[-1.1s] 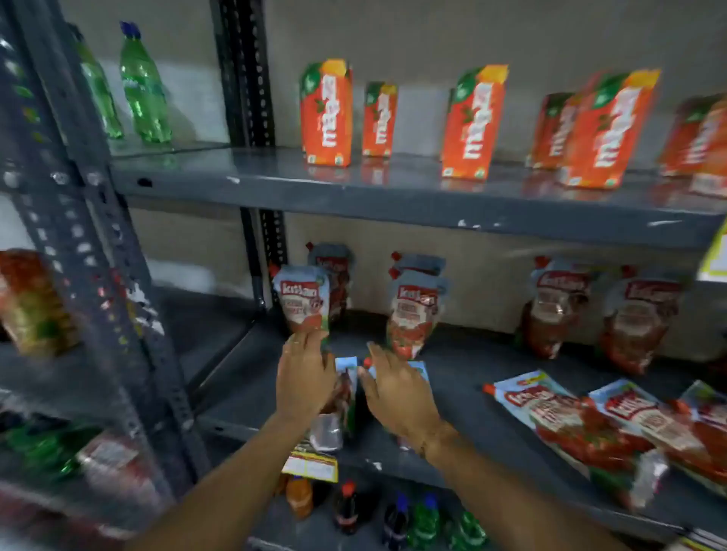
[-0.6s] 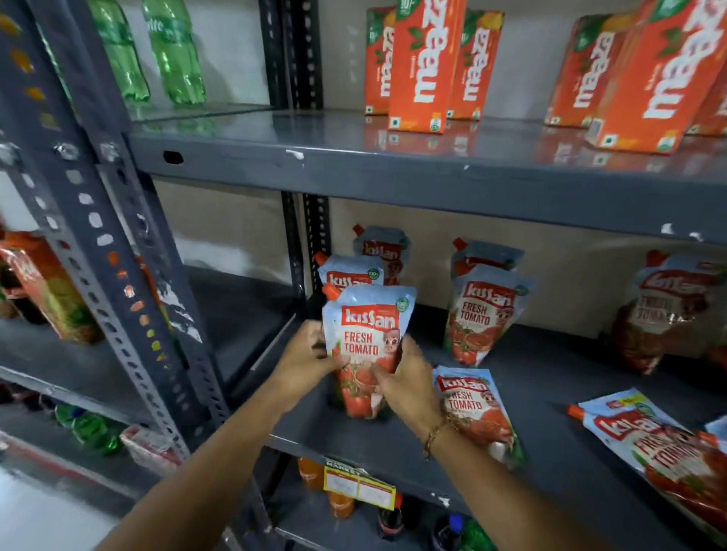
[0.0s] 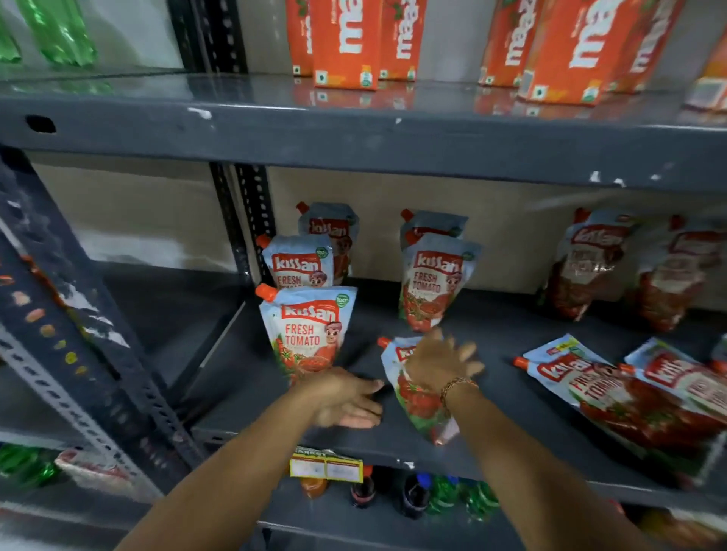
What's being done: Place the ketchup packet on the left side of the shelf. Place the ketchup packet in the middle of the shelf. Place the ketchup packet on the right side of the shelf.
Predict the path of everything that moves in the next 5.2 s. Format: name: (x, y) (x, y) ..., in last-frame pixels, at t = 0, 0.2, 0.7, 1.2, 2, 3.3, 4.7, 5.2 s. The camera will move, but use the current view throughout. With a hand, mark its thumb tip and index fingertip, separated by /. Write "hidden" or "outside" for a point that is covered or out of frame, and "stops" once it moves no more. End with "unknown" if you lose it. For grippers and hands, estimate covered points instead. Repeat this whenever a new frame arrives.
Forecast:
Kissan ketchup pouch: (418, 386) (421, 378) (428, 335) (438, 337) stops
Kissan ketchup pouch with yellow strip: (608, 400) (608, 400) (608, 400) (603, 403) (613, 343) stops
Kissan ketchup pouch with yellow strip: (687, 384) (687, 384) (687, 384) (687, 384) outside outside outside outside
left hand: (385, 386)/(383, 398) (422, 393)/(423, 388) (410, 372)/(388, 374) (615, 406)/(599, 402) (628, 387)/(604, 387) outside outside outside/(673, 323)
right hand: (409, 357)/(437, 333) (432, 367)/(451, 351) (458, 371)/(452, 342) (638, 379)/(639, 371) (685, 373)/(672, 367) outside outside outside

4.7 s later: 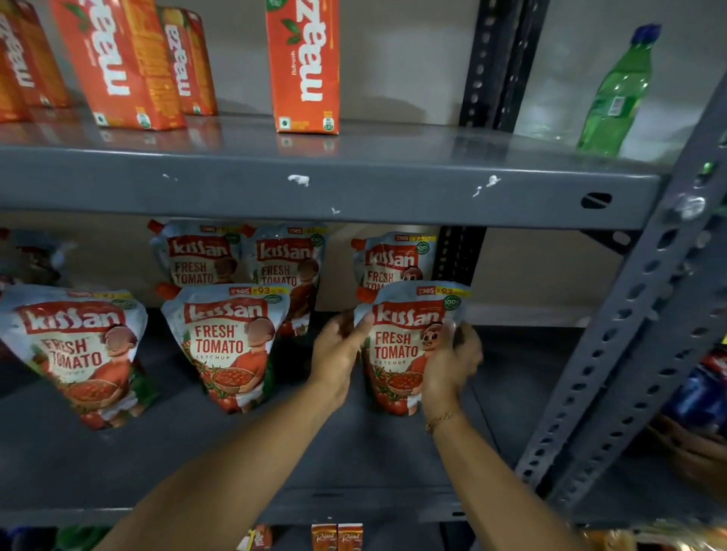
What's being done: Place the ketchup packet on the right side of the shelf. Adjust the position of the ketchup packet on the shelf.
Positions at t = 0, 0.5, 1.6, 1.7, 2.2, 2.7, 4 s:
Kissan ketchup pouch with yellow strip: (77, 354) (77, 354) (77, 354) (82, 354) (120, 347) (119, 354) (6, 356)
Kissan ketchup pouch with yellow strip: (225, 344) (237, 342) (309, 357) stops
left hand: (371, 315)/(371, 311) (185, 299)/(203, 326) (34, 352)/(33, 385) (1, 333)/(34, 349) (87, 302)/(128, 324) (83, 319)/(123, 343) outside
right hand: (449, 319)/(440, 323) (270, 316)/(259, 311) (164, 352)/(168, 347) (139, 330)/(144, 319) (189, 305)/(171, 301) (203, 327)/(191, 325) outside

